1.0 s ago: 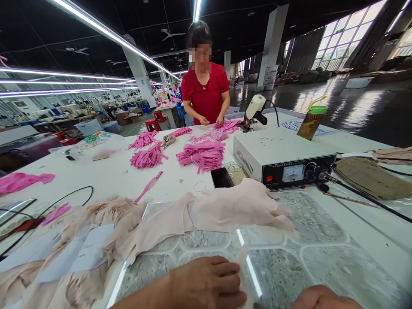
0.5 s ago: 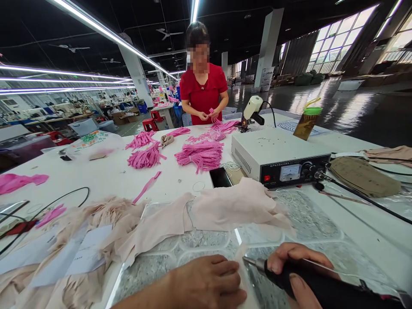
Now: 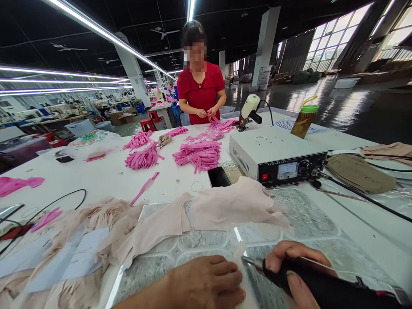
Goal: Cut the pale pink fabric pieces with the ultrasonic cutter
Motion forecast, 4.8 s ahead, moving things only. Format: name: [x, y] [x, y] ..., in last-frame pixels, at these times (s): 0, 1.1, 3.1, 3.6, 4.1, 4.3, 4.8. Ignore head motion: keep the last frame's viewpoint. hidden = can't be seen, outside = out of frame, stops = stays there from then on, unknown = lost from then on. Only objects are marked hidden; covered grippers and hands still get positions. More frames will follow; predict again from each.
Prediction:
black handheld ultrasonic cutter: [320, 285] [312, 279] hidden hidden [315, 283] [315, 283] [318, 284]

